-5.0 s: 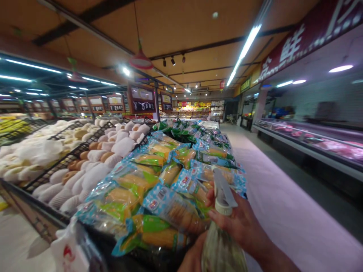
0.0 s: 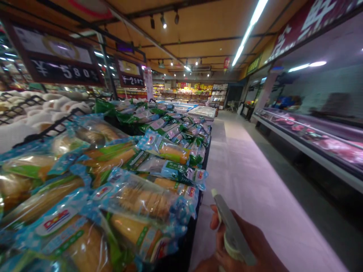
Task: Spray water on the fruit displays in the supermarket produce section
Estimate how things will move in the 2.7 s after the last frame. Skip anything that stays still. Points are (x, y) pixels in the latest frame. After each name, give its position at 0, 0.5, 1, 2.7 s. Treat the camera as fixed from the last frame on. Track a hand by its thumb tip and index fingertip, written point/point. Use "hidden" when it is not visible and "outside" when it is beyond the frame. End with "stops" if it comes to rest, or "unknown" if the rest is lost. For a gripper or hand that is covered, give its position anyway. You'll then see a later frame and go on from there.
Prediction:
translucent spray bottle: (234, 253) (270, 219) (272, 191) (224, 140)
right hand: (214, 249)/(211, 233) (267, 221)/(252, 200) (269, 188)/(261, 180) (222, 130)/(218, 129)

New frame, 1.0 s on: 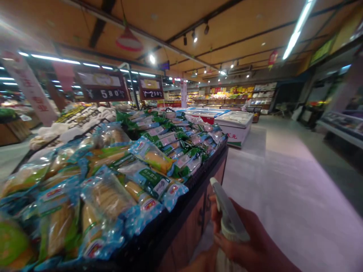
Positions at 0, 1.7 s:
translucent spray bottle: (231, 243) (204, 155)
left hand: outside/(242, 263) (206, 169)/(203, 165)
right hand: (213, 236)/(211, 220) (196, 143)/(194, 142)

